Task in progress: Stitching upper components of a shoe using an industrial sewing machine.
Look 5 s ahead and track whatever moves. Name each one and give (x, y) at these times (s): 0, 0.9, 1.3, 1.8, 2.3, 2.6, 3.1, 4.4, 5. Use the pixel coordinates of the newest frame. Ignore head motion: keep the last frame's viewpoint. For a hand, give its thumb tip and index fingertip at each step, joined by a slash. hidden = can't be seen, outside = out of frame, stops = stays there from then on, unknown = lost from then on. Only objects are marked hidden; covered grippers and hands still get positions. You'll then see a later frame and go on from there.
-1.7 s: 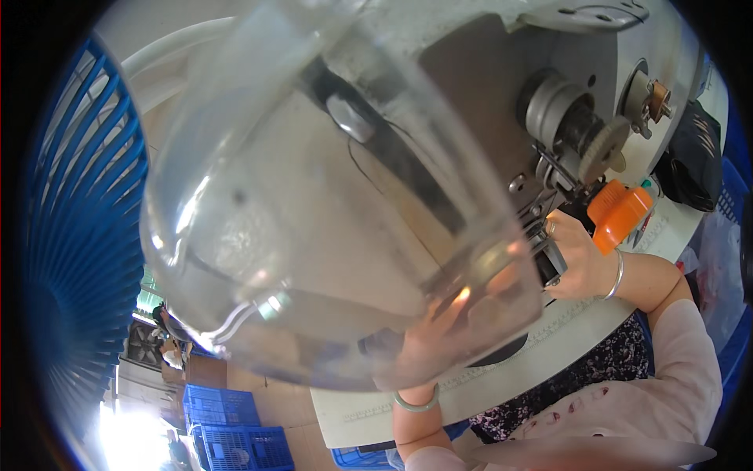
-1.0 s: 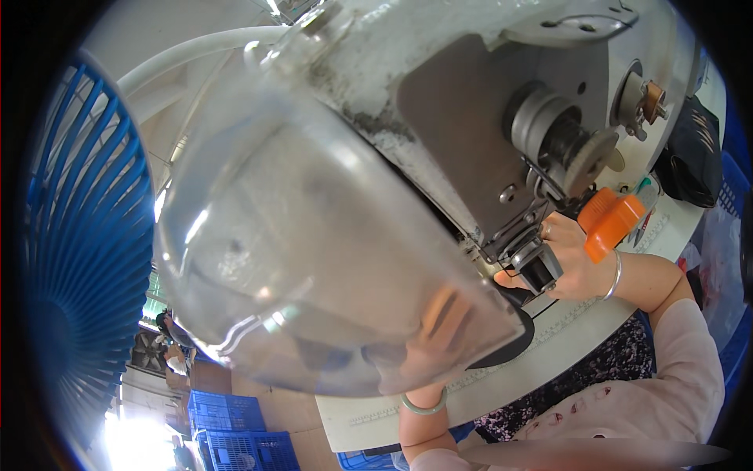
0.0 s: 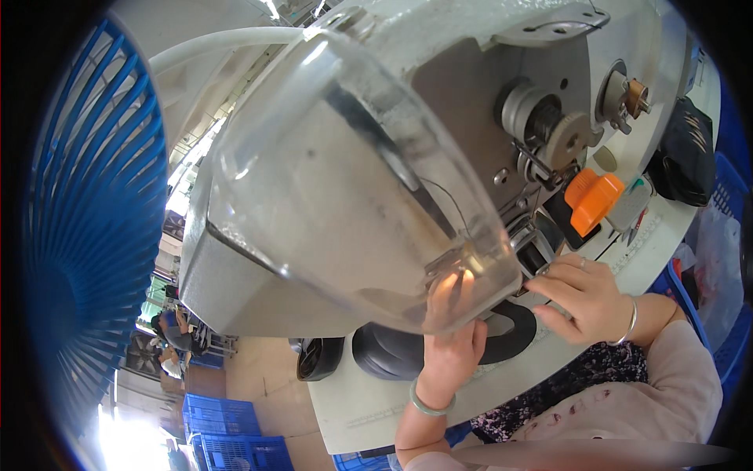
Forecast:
black leather shoe upper: (511, 325) (494, 325) (493, 320) (495, 315) (494, 309) (493, 320) (495, 311) (511, 308) (513, 304)
left hand: (467, 312)/(474, 277) (454, 308)/(468, 279) (459, 303)/(469, 278) (458, 304)/(468, 281) (457, 301)/(468, 276) (453, 306)/(458, 278) (458, 305)/(467, 278) (477, 294)/(465, 272) (475, 298)/(462, 275)
right hand: (534, 323)/(528, 284) (496, 285)/(516, 319) (494, 270)/(518, 304) (493, 269)/(520, 302) (492, 262)/(517, 273) (493, 258)/(517, 246) (491, 254)/(511, 242) (491, 262)/(496, 225) (495, 253)/(502, 224)

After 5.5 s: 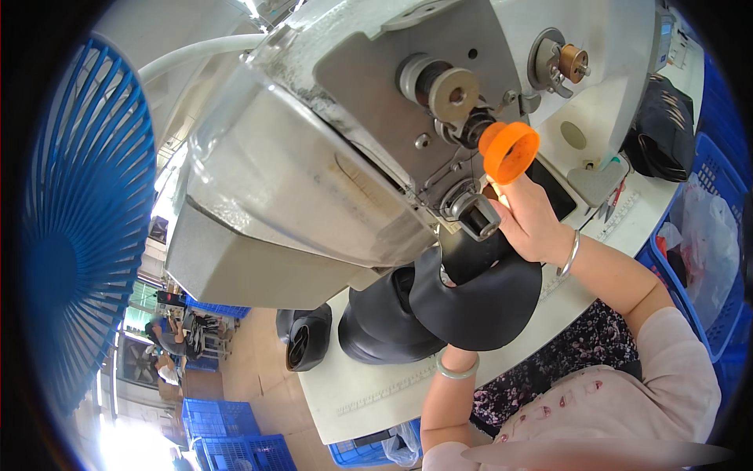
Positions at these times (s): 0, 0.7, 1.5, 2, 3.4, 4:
black leather shoe upper: (480, 280) (491, 288) (483, 278) (484, 282) (493, 278) (501, 280)
left hand: (496, 285)/(484, 262) (474, 332)/(464, 298) (437, 306)/(423, 283) (450, 294)/(449, 259) (460, 293)/(449, 260) (451, 280)/(443, 259)
right hand: (489, 204)/(486, 188) (482, 250)/(487, 227) (482, 234)/(485, 229) (483, 234)/(489, 226) (473, 210)/(491, 207) (476, 207)/(488, 207)

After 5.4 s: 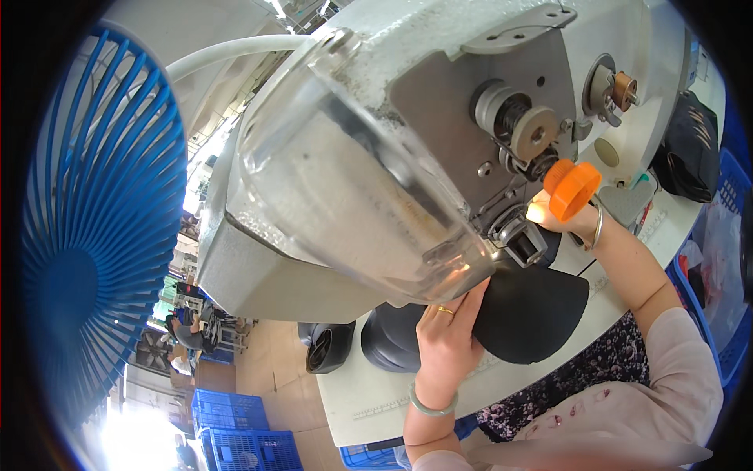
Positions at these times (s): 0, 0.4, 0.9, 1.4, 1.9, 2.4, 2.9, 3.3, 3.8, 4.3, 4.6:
black leather shoe upper: (527, 301) (536, 292) (532, 300) (521, 301) (507, 303) (528, 293) (519, 299) (512, 298) (503, 300) (510, 302) (504, 299)
left hand: (478, 309)/(483, 275) (461, 295)/(467, 279) (496, 314)/(485, 273) (476, 312)/(480, 270) (461, 310)/(473, 270) (504, 303)/(491, 261) (480, 308)/(489, 274) (476, 311)/(487, 271) (476, 316)/(482, 272) (470, 317)/(487, 276) (466, 309)/(481, 273)
right hand: (506, 218)/(512, 215) (505, 218)/(510, 214) (506, 218)/(518, 216) (505, 216)/(520, 216) (512, 220)/(526, 222) (509, 235)/(520, 224) (508, 233)/(519, 230) (508, 234)/(515, 230) (509, 233)/(514, 229) (508, 235)/(515, 228) (508, 236)/(513, 220)

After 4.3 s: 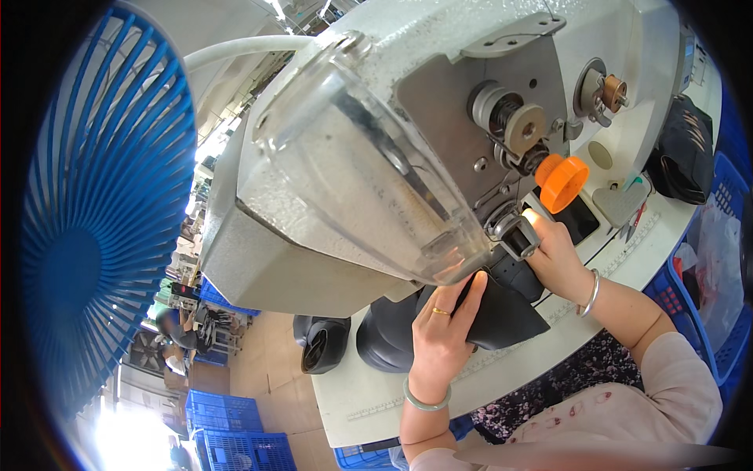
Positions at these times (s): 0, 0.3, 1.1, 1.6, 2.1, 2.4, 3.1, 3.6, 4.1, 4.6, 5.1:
black leather shoe upper: (506, 301) (500, 299) (497, 293) (504, 298) (497, 291) (500, 287) (498, 288) (502, 279) (510, 285) (512, 278) (512, 270)
left hand: (466, 317)/(483, 275) (462, 309)/(477, 273) (469, 310)/(469, 273) (464, 319)/(482, 273) (452, 319)/(477, 270) (451, 318)/(479, 271) (449, 313)/(475, 269) (468, 312)/(471, 274) (474, 314)/(481, 277) (475, 309)/(483, 272) (481, 294)/(482, 263)
right hand: (504, 236)/(510, 230) (504, 237)/(509, 222) (500, 230)/(511, 225) (499, 227)/(508, 226) (497, 225)/(514, 229) (498, 225)/(521, 231) (494, 219)/(510, 220) (496, 215)/(511, 218) (492, 213)/(510, 216) (487, 213)/(507, 214) (490, 224)/(512, 215)

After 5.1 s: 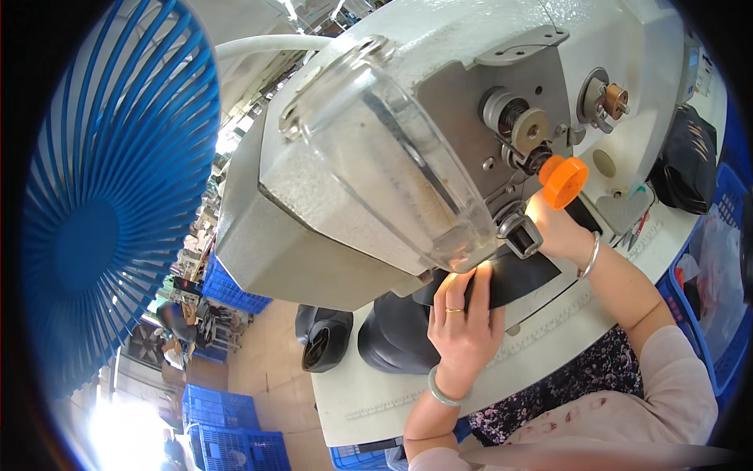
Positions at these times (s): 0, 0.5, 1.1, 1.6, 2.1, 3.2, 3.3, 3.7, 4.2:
black leather shoe upper: (515, 273) (516, 282) (512, 282) (511, 278) (509, 284) (501, 282) (501, 282) (501, 281) (507, 272)
left hand: (483, 296)/(486, 265) (480, 311)/(486, 275) (478, 308)/(485, 270) (474, 303)/(482, 269) (470, 306)/(477, 272) (459, 300)/(476, 269) stops
right hand: (494, 228)/(516, 220) (493, 233)/(521, 220) (494, 231)/(525, 216) (499, 227)/(520, 216) (496, 231)/(522, 221) (501, 227)/(526, 226) (500, 228)/(526, 227) (498, 232)/(531, 235) (511, 256)/(534, 263)

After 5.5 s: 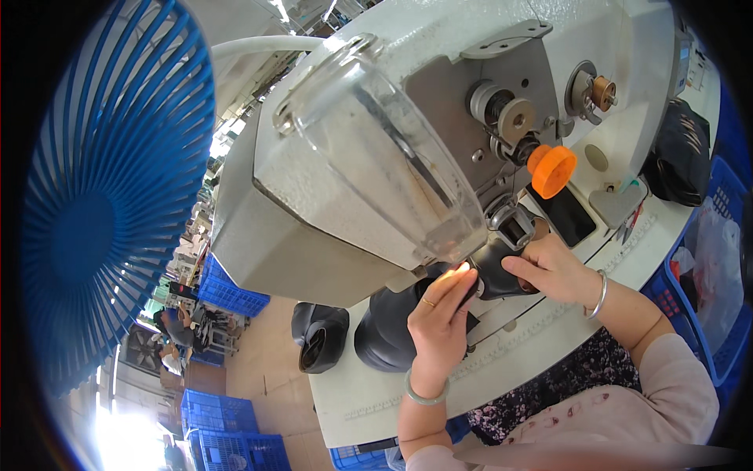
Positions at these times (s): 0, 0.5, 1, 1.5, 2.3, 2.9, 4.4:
left hand: (469, 295)/(473, 271) (467, 288)/(473, 266) (466, 284)/(470, 269) (463, 279)/(467, 264) stops
right hand: (501, 263)/(526, 283) (494, 258)/(518, 283) (492, 261)/(512, 279) (489, 252)/(512, 267) (488, 253)/(504, 223) (485, 249)/(493, 222) (511, 255)/(488, 241)

